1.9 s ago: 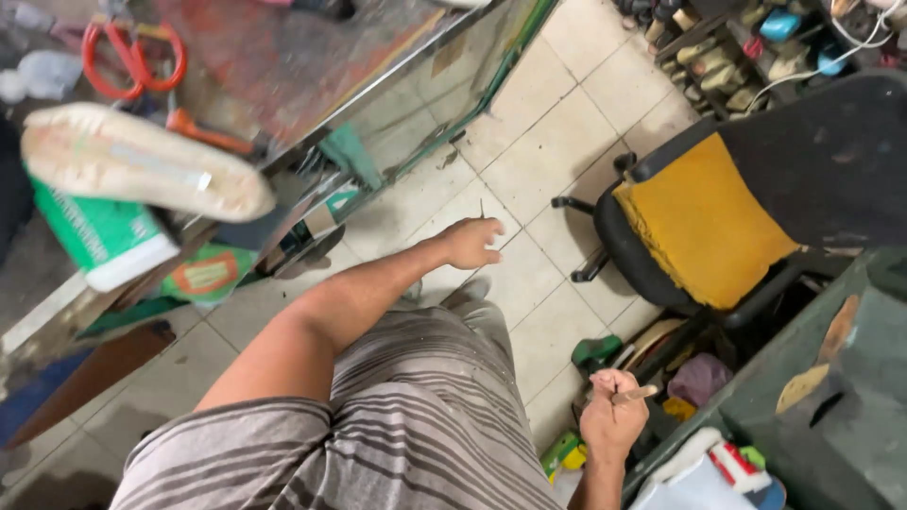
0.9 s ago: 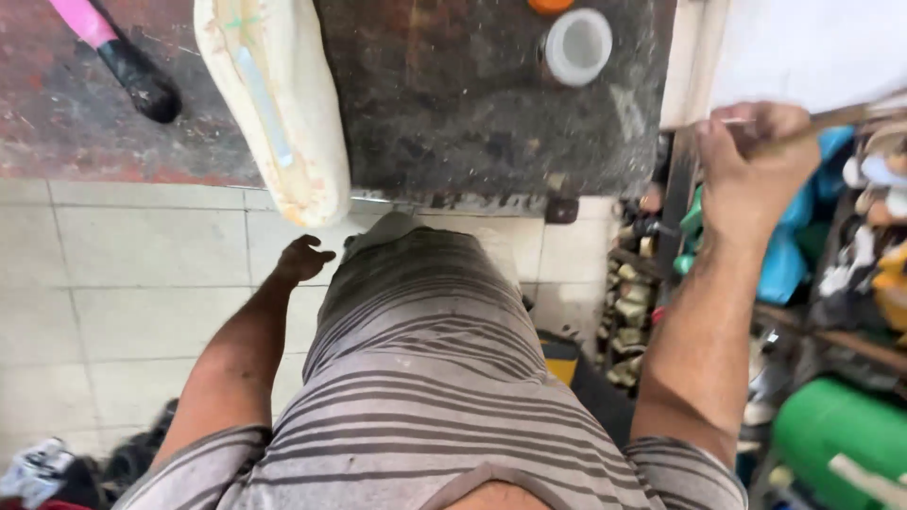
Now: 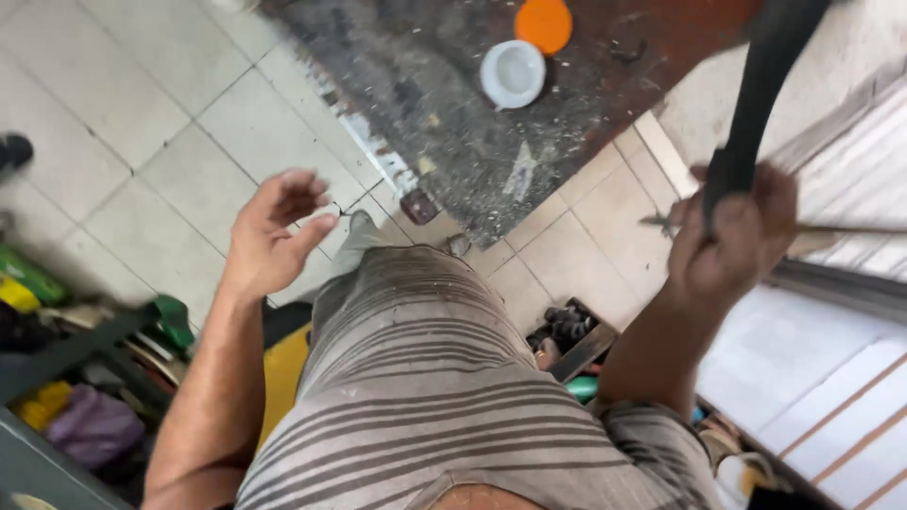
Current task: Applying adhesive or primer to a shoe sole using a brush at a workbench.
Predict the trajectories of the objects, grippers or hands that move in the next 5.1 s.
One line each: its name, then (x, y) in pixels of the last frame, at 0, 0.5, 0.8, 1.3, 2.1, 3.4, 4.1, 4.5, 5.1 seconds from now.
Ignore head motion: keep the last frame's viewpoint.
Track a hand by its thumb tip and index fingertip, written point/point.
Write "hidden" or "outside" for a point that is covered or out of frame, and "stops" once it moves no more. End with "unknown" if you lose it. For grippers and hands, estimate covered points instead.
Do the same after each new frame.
long wooden-handled brush: (808, 229) (534, 344) (450, 272) (405, 271) (333, 231) (676, 120) (696, 44) (655, 81) (468, 197)
black shoe sole with pale patches: (758, 85) (319, 228) (270, 303) (272, 299) (324, 275) (257, 270) (297, 252) (291, 251) (335, 256)
left hand: (331, 220)/(313, 179) (323, 224)/(371, 195) (272, 303)/(330, 315) (257, 263)/(340, 276) (278, 221)/(355, 175) (259, 291)/(305, 245) (295, 263)/(323, 211) (287, 267)/(312, 198) (341, 288)/(356, 185)
right hand: (727, 200)/(745, 172) (424, 288)/(424, 241) (339, 248)/(342, 239) (304, 290)/(310, 262) (296, 300)/(318, 187) (579, 105)/(579, 103) (604, 55)/(603, 44) (636, 50)/(610, 61) (383, 190)/(403, 177)

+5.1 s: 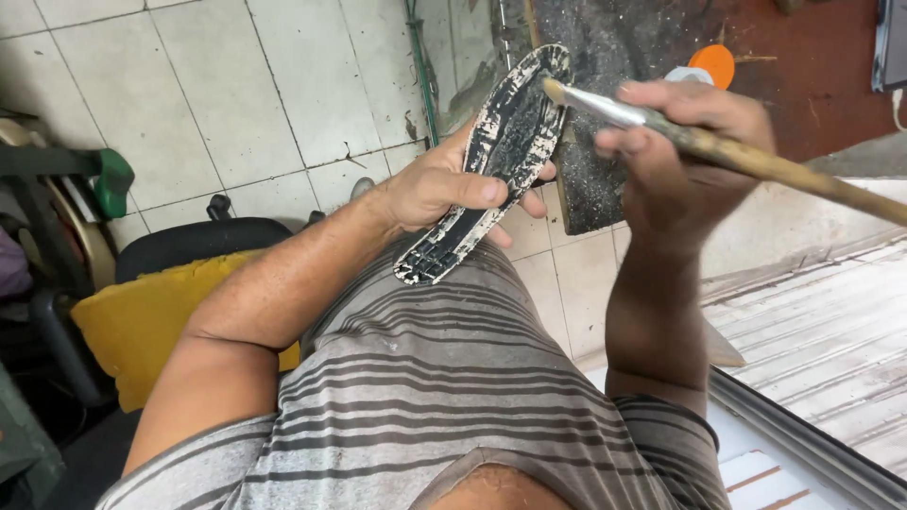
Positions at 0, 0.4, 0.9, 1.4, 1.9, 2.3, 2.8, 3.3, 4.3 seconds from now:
long wooden-handled brush: (737, 156) (724, 160) (699, 215) (748, 150) (683, 188) (626, 190) (628, 204) (600, 241) (620, 262)
black shoe sole with pale patches: (492, 164) (488, 173) (477, 174) (470, 178) (464, 179) (456, 182) (449, 174) (455, 187) (440, 157)
left hand: (504, 194)/(535, 111) (504, 213)/(515, 93) (479, 210)/(521, 116) (419, 178)/(508, 110) (412, 169)/(504, 106) (411, 153)/(512, 158) (403, 161)/(487, 104) (404, 170)/(503, 152) (368, 134)/(467, 92)
right hand: (631, 118)/(678, 112) (618, 112)/(643, 112) (589, 186)/(598, 189) (664, 101)/(697, 112) (585, 129)/(591, 151) (511, 165)/(523, 187) (523, 192)/(546, 228) (504, 187)/(518, 239) (504, 230)/(526, 267)

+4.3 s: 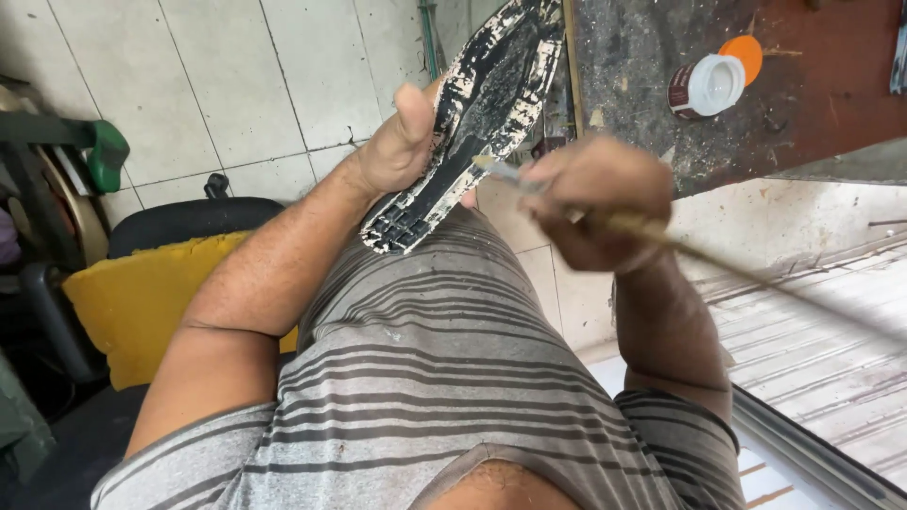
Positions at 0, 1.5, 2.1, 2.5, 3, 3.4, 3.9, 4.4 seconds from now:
long wooden-handled brush: (659, 238) (699, 127) (882, 127) (885, 105) (845, 152) (795, 136) (700, 164) (594, 235)
black shoe sole with pale patches: (471, 127) (483, 160) (476, 171) (496, 124) (535, 129) (600, 162) (530, 186) (408, 167)
left hand: (402, 96)/(499, 62) (449, 141)/(535, 100) (407, 221)/(481, 159) (424, 200)/(497, 115) (435, 172)/(535, 134) (509, 234)/(585, 137) (434, 241)/(538, 151) (273, 220)/(420, 132)
right hand: (540, 202)/(559, 242) (600, 45)/(625, 57) (782, 91)/(796, 90) (782, 80)/(812, 80) (876, 122)/(865, 133) (687, 130)/(720, 109) (592, 203)/(609, 182) (480, 228)/(505, 245)

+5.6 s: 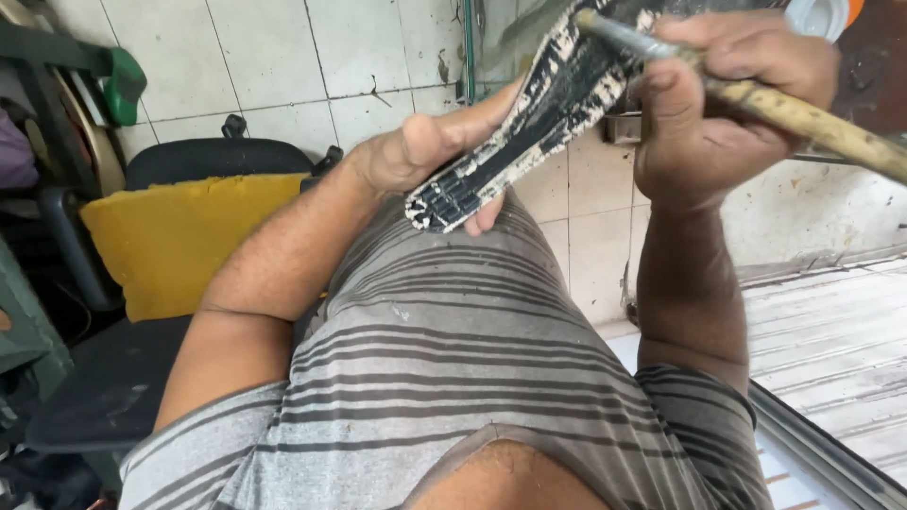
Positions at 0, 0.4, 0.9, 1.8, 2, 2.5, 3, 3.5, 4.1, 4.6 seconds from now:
long wooden-handled brush: (758, 102) (773, 126) (697, 218) (830, 139) (818, 173) (748, 237) (835, 136) (829, 120) outside outside
black shoe sole with pale patches: (531, 120) (561, 129) (553, 100) (555, 105) (555, 108) (564, 117) (566, 111) (588, 141) (549, 156) (518, 90)
left hand: (419, 141)/(554, 90) (461, 181)/(564, 110) (472, 108)/(526, 65) (404, 135)/(558, 92) (417, 147)/(554, 92) (439, 160)/(561, 99) (424, 152)/(567, 90) (478, 180)/(577, 116) (478, 263)/(532, 165) (453, 192)/(493, 87)
right hand: (672, 50)/(726, 53) (632, 101)/(674, 102) (566, 192)/(599, 222) (737, 96)/(701, 141) (686, 157)/(722, 164) (690, 172)/(645, 189) (729, 95)/(755, 124) (724, 68)/(771, 63) (828, 34)/(874, 27) (902, 34)/outside

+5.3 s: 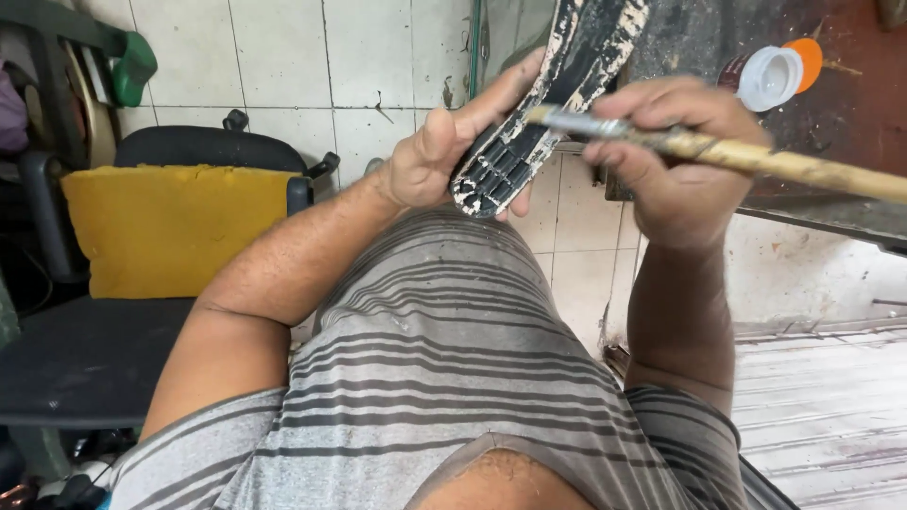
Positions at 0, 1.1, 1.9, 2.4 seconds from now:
long wooden-handled brush: (730, 153) (779, 177) (713, 217) (681, 209)
black shoe sole with pale patches: (550, 99) (541, 121) (552, 138) (538, 130)
left hand: (440, 116)/(543, 58) (373, 166)/(517, 82) (397, 187)/(528, 124) (389, 158)/(525, 109)
right hand: (604, 141)/(637, 120) (651, 135)/(664, 170) (584, 170)/(611, 176) (583, 148)/(592, 193)

